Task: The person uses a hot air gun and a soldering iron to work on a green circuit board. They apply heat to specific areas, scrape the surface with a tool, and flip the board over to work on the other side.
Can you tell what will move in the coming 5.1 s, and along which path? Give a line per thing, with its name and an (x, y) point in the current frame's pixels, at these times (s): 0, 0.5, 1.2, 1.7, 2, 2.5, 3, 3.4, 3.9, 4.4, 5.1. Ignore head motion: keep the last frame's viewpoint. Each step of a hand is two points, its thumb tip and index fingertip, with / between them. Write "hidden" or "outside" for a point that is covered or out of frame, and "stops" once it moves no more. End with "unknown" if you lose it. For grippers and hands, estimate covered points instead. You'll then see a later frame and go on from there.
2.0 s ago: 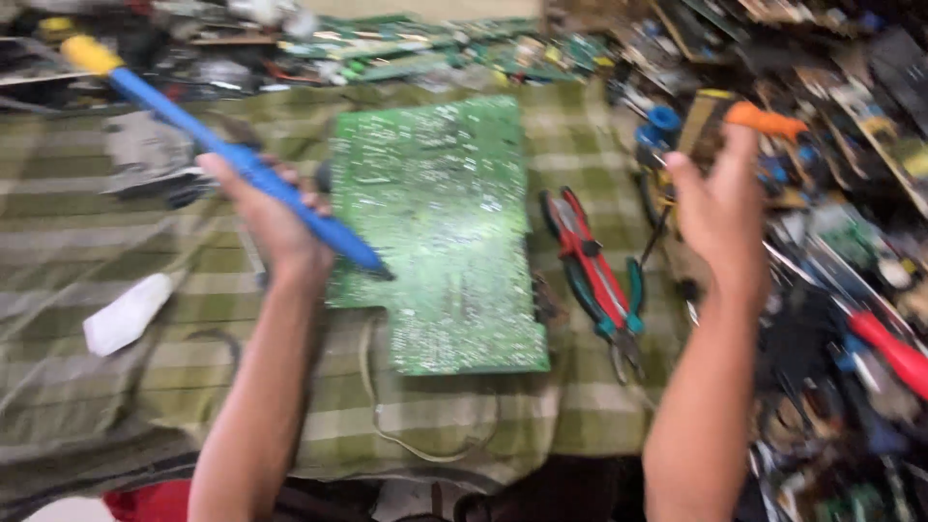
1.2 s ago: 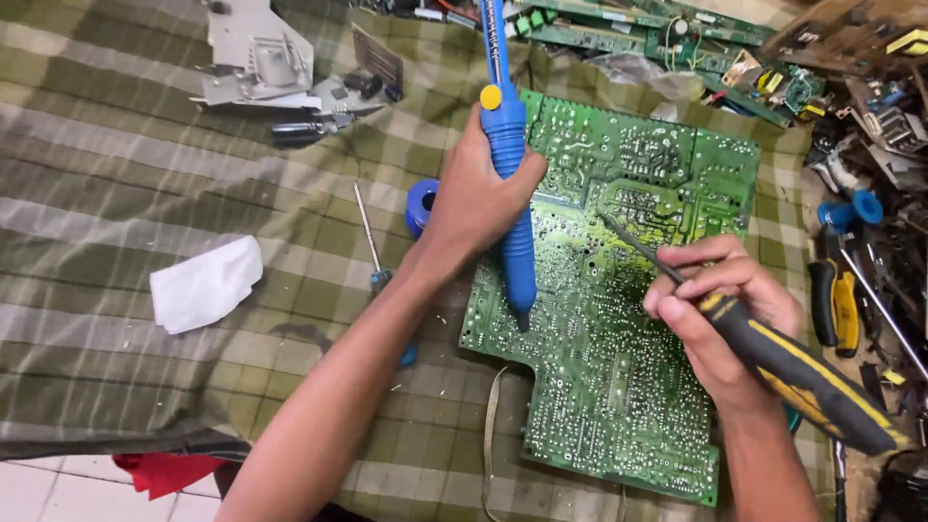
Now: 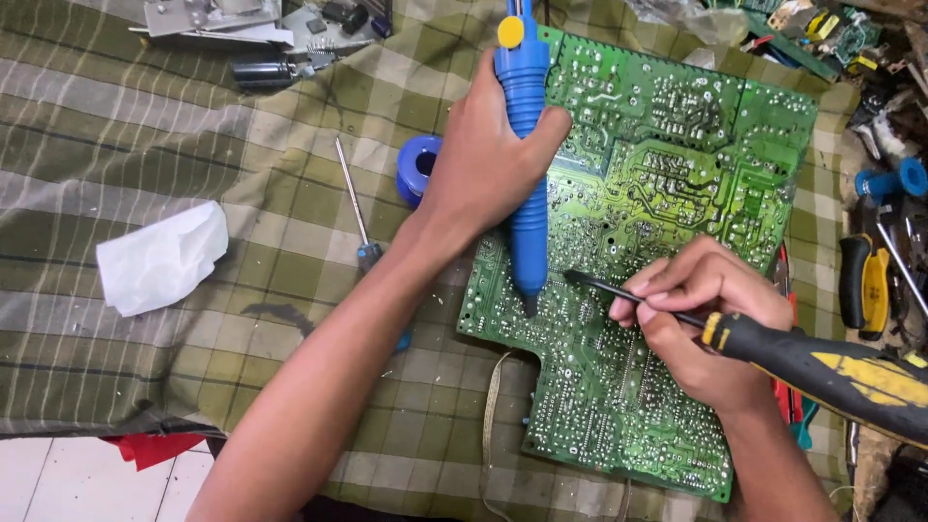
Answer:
black and yellow screwdriver: (754, 342) (746, 352) (748, 349) (746, 348) (746, 347) (741, 343) (743, 343) (735, 350) (751, 369) (761, 373) outside
right hand: (641, 302)/(660, 319) (639, 298)/(651, 318) (635, 307)/(659, 333) (634, 295)/(657, 323) (630, 301)/(655, 323) (627, 303)/(647, 317) (632, 308)/(652, 320) (618, 302)/(637, 319) (633, 323)/(651, 338) (645, 322)/(660, 336) (816, 342)/(851, 363)

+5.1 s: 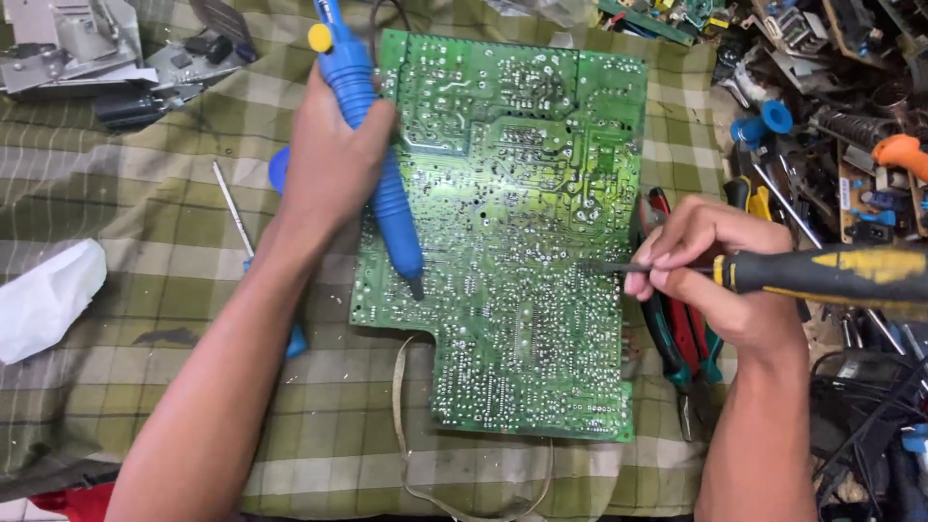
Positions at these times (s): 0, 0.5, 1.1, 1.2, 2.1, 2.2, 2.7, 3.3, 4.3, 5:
blue desoldering pump with yellow cap: (349, 81) (350, 84) (349, 79) (345, 78) (165, 82) (152, 75) (76, 64) (36, 64) outside outside
large green and brown circuit board: (510, 235) (510, 235) (510, 235) (510, 235) (509, 255) (507, 255) (601, 235) (767, 55) (502, 259) (508, 263)
black and yellow screwdriver: (761, 273) (756, 281) (824, 225) (791, 173) (717, 245) stops
left hand: (389, 108)/(376, 92) (392, 112)/(376, 96) (390, 105)/(376, 94) (387, 106)/(373, 95) (160, 35)/(217, 66) (157, 34)/(216, 67) (29, 25)/(156, 60) outside/(101, 40) outside outside/(48, 17)
right hand: (645, 268)/(675, 279) (646, 272)/(675, 287) (744, 233)/(750, 233) (749, 209)/(749, 197) (587, 247)/(605, 223) (574, 239)/(586, 221) (750, 204)/(747, 177) (857, 17)/outside (477, 348)/(463, 329) (743, 226)/(729, 198)

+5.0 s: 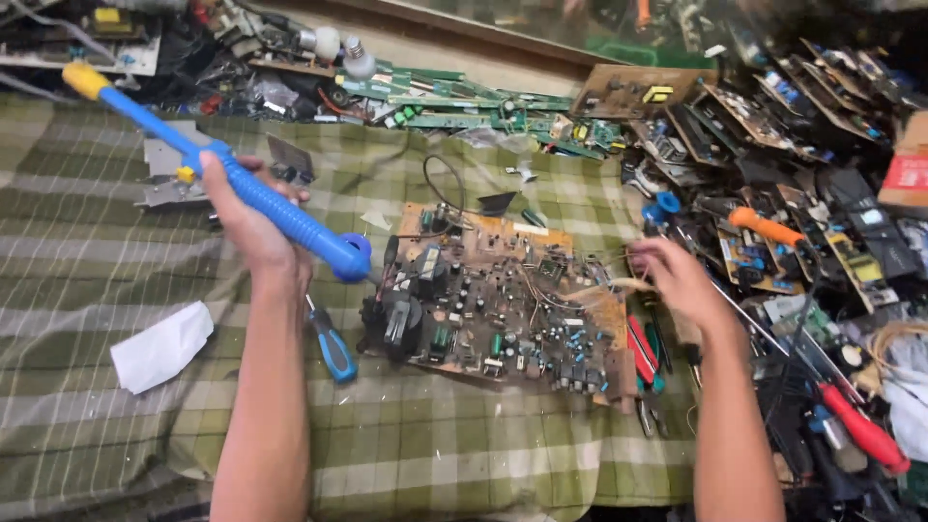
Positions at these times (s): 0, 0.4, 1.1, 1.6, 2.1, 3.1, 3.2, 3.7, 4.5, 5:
blue desoldering pump with yellow cap: (222, 171) (289, 177) (402, 220) (405, 217) (387, 206) (402, 223) (401, 220) (405, 222) stops
large green and brown circuit board: (500, 304) (500, 304) (503, 302) (503, 299) (505, 303) (514, 321) (515, 320) (511, 332) stops
small green-handled screwdriver: (532, 218) (532, 218) (532, 218) (532, 218) (532, 218) (532, 218) (532, 218) (621, 241) (576, 301) (589, 296)
green-handled pliers: (651, 370) (649, 374) (692, 349) hidden hidden (684, 351) stops
left hand: (207, 159)/(254, 164) (270, 165)/(319, 174) (399, 203)/(428, 233) (403, 209)/(429, 236) (400, 199)/(418, 224) (419, 211)/(427, 239) (417, 211)/(426, 237) (424, 214)/(428, 242) stops
right hand: (649, 265)/(638, 248) (633, 358)/(645, 321) (694, 358)/(689, 314) (578, 250)/(571, 231) (553, 227)/(552, 239) (577, 245)/(572, 249) (578, 255)/(584, 248) (613, 275)/(624, 267) (570, 316)/(572, 299) (578, 307)/(589, 298)

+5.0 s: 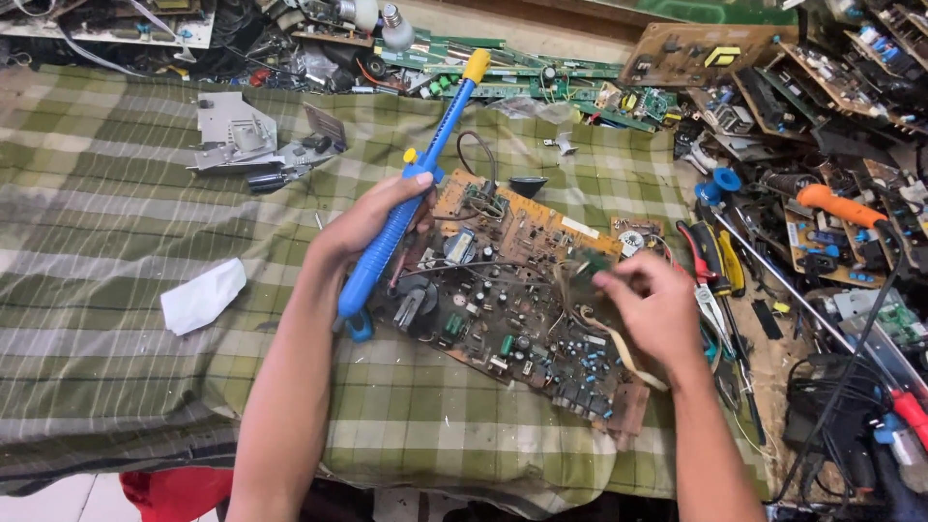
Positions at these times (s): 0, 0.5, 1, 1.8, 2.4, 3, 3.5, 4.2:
blue desoldering pump with yellow cap: (415, 186) (416, 190) (414, 177) (328, 131) (354, 139) (405, 170) (434, 179) (434, 174)
large green and brown circuit board: (522, 297) (522, 299) (521, 299) (533, 298) (538, 312) (530, 309) stops
small green-handled screwdriver: (599, 265) (617, 192) (548, 199) (538, 191) (528, 210) (539, 189) (640, 222) (608, 226)
left hand: (433, 174)/(434, 210) (431, 180)/(430, 214) (429, 176)/(430, 218) (321, 116)/(359, 143) (352, 125)/(381, 152) (423, 164)/(422, 190) (454, 186)/(431, 185) (457, 184)/(426, 182)
right hand: (596, 282)/(608, 273) (593, 230)/(600, 222) (538, 221)/(560, 226) (537, 214)/(544, 220) (518, 237)/(550, 246) (534, 207)/(545, 207) (602, 221)/(603, 216) (584, 244)/(595, 241)

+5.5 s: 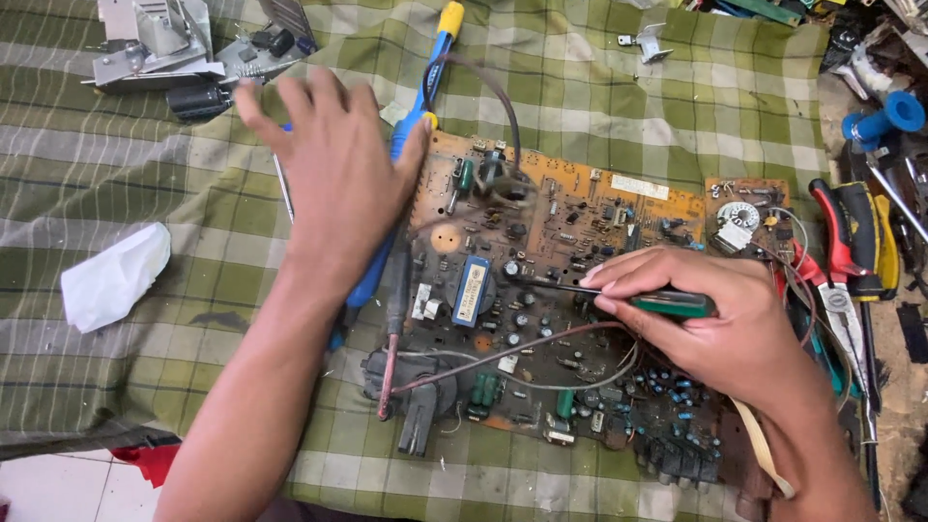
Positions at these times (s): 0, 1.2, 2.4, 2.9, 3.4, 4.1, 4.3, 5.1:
blue desoldering pump with yellow cap: (410, 142) (414, 150) (322, 240) outside outside outside outside outside
large green and brown circuit board: (558, 297) (558, 297) (558, 297) (558, 297) (558, 297) (558, 297) (558, 297) (571, 311)
small green-handled screwdriver: (652, 302) (695, 295) hidden hidden hidden hidden hidden hidden
left hand: (432, 124)/(355, 119) (544, 295)/(510, 275) (336, 269)/(292, 253) outside outside outside outside outside
right hand: (598, 314)/(606, 300) (636, 298)/(632, 278) outside outside outside outside outside (608, 208)/(605, 202)

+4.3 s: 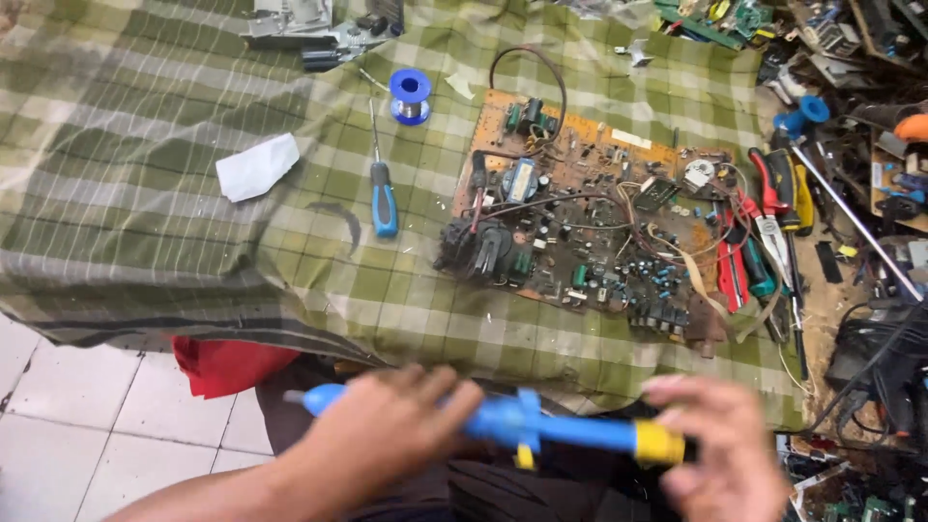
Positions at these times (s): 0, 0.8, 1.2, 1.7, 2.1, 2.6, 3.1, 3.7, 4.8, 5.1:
blue desoldering pump with yellow cap: (500, 421) (267, 448) (262, 431) (251, 441) (271, 418) (325, 396) (348, 387) (322, 391) (270, 407) (283, 405)
large green and brown circuit board: (587, 218) (582, 218) (613, 218) (652, 97) (643, 126) (633, 207) (636, 207) (636, 207) (615, 84) (606, 110)
left hand: (455, 422)/(459, 401) (236, 466)/(282, 438) (227, 433)/(289, 410) (215, 444)/(277, 421) (238, 425)/(296, 404) (290, 415)/(346, 385) (313, 407)/(366, 376) (290, 413)/(345, 380) (236, 420)/(300, 398) (251, 415)/(309, 398)
right hand: (670, 471)/(661, 421) (615, 120)/(612, 123) (683, 141)/(693, 115) (753, 9)/outside (719, 164)/(692, 169) (639, 301)/(637, 306) (570, 284)/(616, 223) (580, 317)/(591, 277) (668, 91)/(627, 20) (635, 161)/(631, 73)

